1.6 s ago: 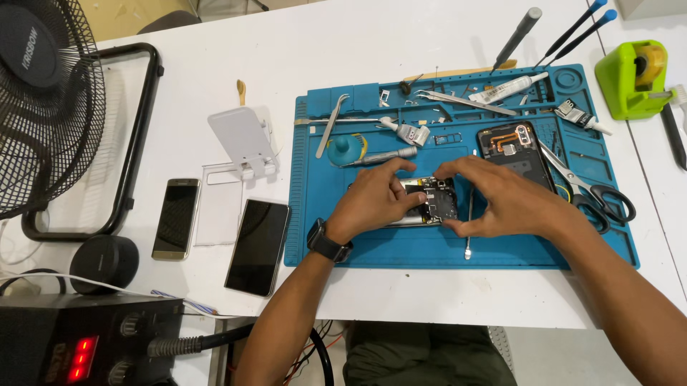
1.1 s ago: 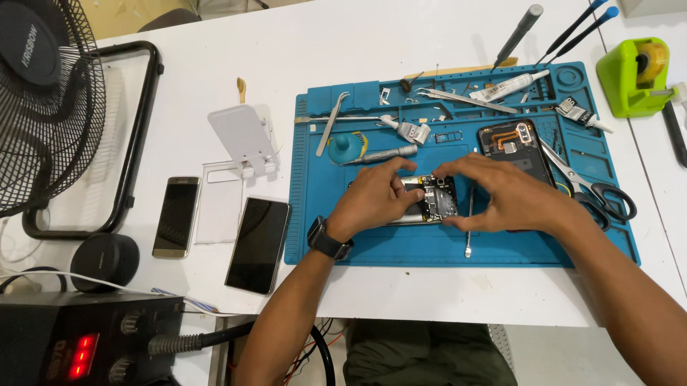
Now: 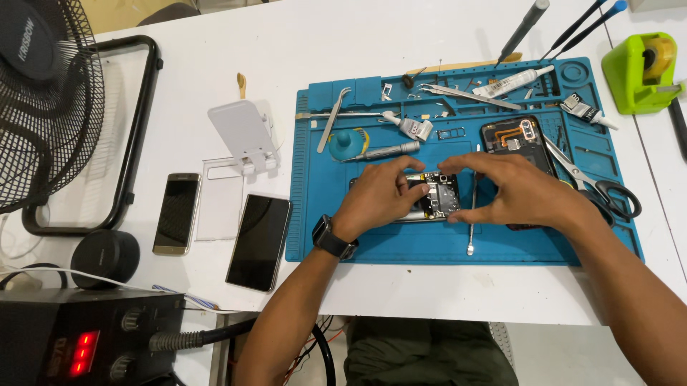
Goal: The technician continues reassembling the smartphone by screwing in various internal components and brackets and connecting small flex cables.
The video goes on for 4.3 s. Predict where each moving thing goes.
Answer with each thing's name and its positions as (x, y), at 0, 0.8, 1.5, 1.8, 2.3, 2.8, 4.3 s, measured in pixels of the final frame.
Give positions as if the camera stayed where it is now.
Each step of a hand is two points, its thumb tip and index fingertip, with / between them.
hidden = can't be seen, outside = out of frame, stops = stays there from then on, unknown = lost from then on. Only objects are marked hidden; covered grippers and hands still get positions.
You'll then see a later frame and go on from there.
left hand: (427, 189)/(425, 170) (436, 192)/(433, 171) (445, 197)/(439, 168) (443, 198)/(438, 169) (438, 186)/(436, 173) (440, 193)/(433, 176) (438, 209)/(438, 172)
right hand: (455, 225)/(438, 168) (455, 216)/(441, 171) (454, 191)/(455, 171) (454, 199)/(455, 172) (455, 198)/(456, 168) (456, 205)/(453, 178) (478, 178)/(475, 169)

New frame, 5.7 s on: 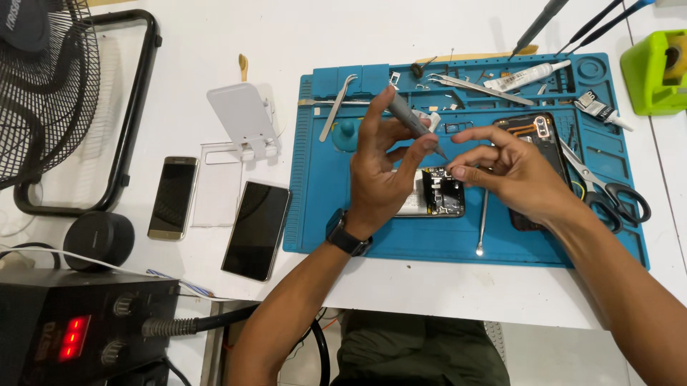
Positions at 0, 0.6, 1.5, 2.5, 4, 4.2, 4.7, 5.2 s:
grey precision screwdriver: (413, 122) (423, 129) (422, 132) (436, 138) (435, 182) stops
left hand: (430, 144)/(389, 92) (438, 153)/(406, 105) (436, 154)/(402, 109) (447, 165)/(427, 111) (437, 203)/(435, 164) (439, 205)/(437, 166) stops
right hand: (457, 173)/(452, 142) (463, 170)/(458, 140) (465, 174)/(460, 142) (461, 184)/(452, 155) (458, 219)/(442, 185) (457, 216)/(444, 183) (458, 217)/(437, 185) (457, 218)/(437, 184)

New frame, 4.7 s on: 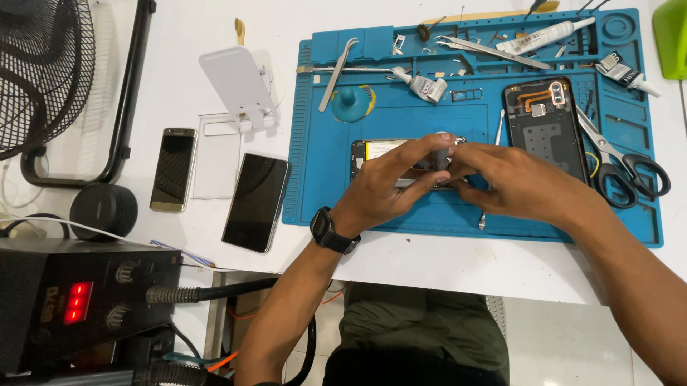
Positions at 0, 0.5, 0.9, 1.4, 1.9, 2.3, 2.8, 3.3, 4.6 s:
right hand: (461, 190)/(440, 156) (460, 191)/(439, 154) (461, 186)/(440, 154) (460, 189)/(448, 176) (459, 187)/(448, 176) (460, 186)/(448, 176) (454, 190)/(449, 181) stops

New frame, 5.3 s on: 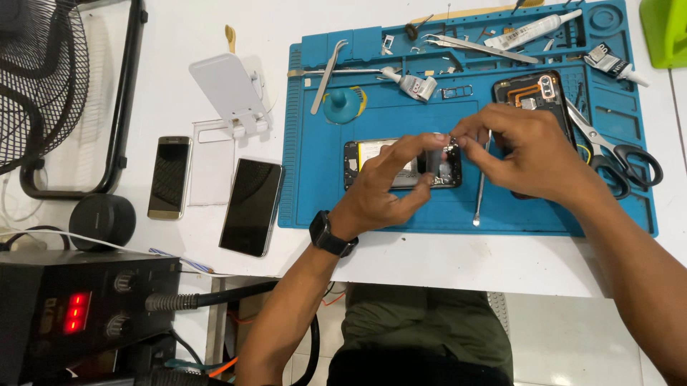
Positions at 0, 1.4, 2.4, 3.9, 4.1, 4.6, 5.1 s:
grey precision screwdriver: (433, 160) (430, 163) (436, 160) (432, 164) (432, 158) (426, 161) (423, 104)
left hand: (429, 178)/(438, 142) (445, 187)/(440, 145) (440, 179)/(447, 146) (437, 187)/(443, 144) (432, 181)/(441, 139) (432, 187)/(435, 141) (440, 140)/(427, 67)
right hand: (461, 142)/(455, 138) (478, 135)/(475, 130) (489, 40)/(495, 40) (507, 134)/(504, 129) (506, 129)/(506, 130) (510, 134)/(503, 126) (508, 138)/(501, 129)

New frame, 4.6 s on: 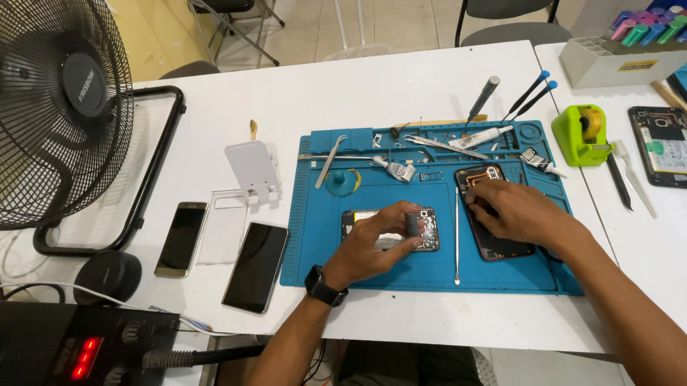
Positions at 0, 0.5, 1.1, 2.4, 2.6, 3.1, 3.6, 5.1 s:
grey precision screwdriver: (412, 224) (408, 182) (381, 161) (386, 172) (390, 173) (398, 175) stops
left hand: (417, 245)/(418, 209) (422, 207)/(410, 158) (395, 169)/(357, 131) (402, 186)/(367, 151) (403, 187)/(378, 152) (408, 189)/(396, 153) stops
right hand: (476, 209)/(470, 203) (474, 212)/(468, 205) (436, 205)/(434, 198) (424, 199)/(429, 188) (419, 204)/(426, 194) (419, 209)/(410, 194) (419, 213)/(409, 196) (421, 213)/(416, 192)

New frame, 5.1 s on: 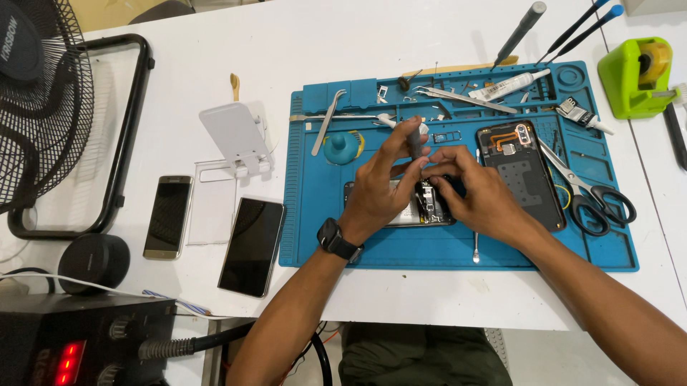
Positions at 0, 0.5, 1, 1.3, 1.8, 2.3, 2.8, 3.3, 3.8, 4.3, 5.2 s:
grey precision screwdriver: (415, 144) (424, 152) (425, 151) (427, 152) (422, 148) (425, 147) (423, 142) (426, 151) (424, 143) (418, 139) (418, 151)
left hand: (425, 161)/(415, 118) (431, 167)/(429, 126) (433, 163)/(433, 125) (426, 172)/(431, 134) (438, 171)/(424, 126) (429, 168)/(431, 126) (430, 155)/(430, 116) (443, 167)/(439, 120) (428, 165)/(428, 120) (422, 158)/(420, 116) (436, 170)/(395, 124)
right hand: (437, 184)/(432, 161) (438, 183)/(435, 160) (460, 168)/(458, 151) (535, 170)/(532, 169) (526, 214)/(520, 214) (491, 223)/(492, 216) (452, 234)/(448, 233) (462, 235)/(457, 233) (465, 235)/(452, 226) (467, 208)/(449, 195) (461, 183)/(472, 161)

